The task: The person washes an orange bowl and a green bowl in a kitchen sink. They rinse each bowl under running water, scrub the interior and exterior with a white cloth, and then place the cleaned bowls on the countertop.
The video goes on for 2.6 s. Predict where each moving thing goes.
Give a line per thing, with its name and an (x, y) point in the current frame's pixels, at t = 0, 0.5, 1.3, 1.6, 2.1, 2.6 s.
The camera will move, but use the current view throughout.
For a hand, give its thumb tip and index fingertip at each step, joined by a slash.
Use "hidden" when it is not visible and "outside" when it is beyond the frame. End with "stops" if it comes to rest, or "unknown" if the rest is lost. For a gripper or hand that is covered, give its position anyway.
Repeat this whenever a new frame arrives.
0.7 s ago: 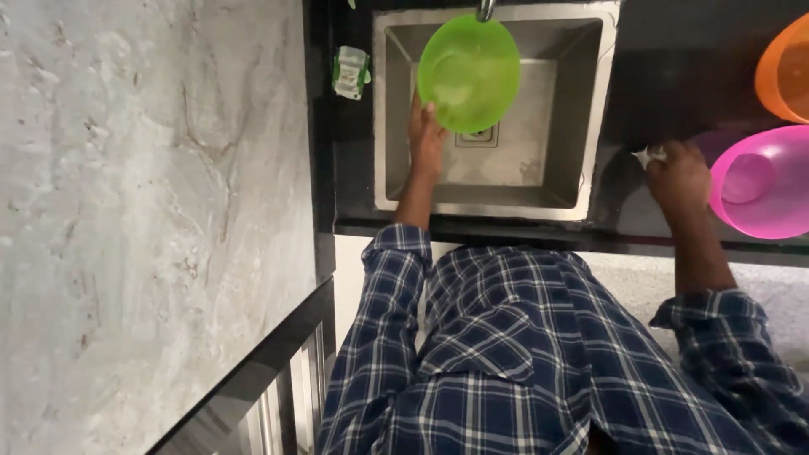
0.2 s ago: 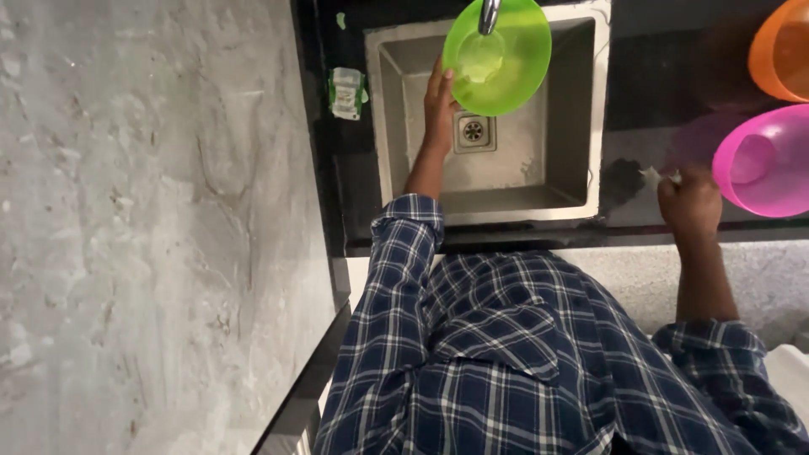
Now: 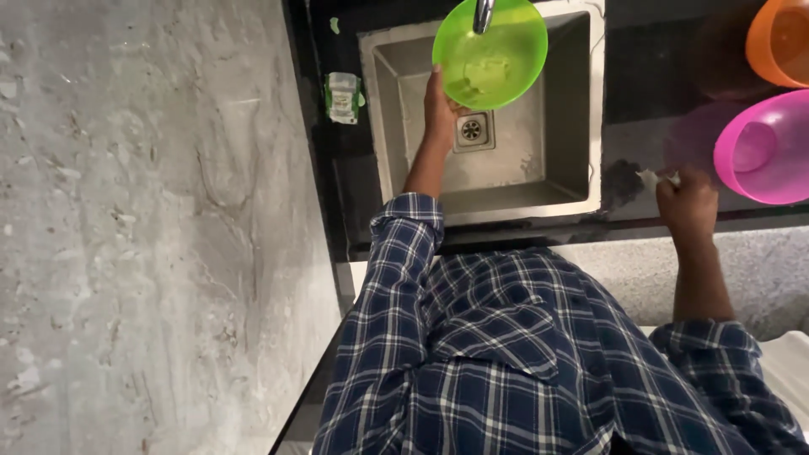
green plastic bowl: (490, 52) (487, 84) (523, 155) (540, 150) (537, 165) (505, 150)
white cloth: (656, 179) (670, 159) (687, 155) stops
left hand: (439, 68)/(451, 63) (439, 103)/(440, 89) (447, 171)/(462, 168) (462, 173)/(479, 166) (456, 185)/(460, 168) (478, 180)/(449, 150)
right hand: (668, 181)/(664, 174) (667, 173)/(687, 150) (567, 176)/(578, 142) (581, 175)/(596, 139) (573, 187)/(586, 149) (542, 182)/(556, 146)

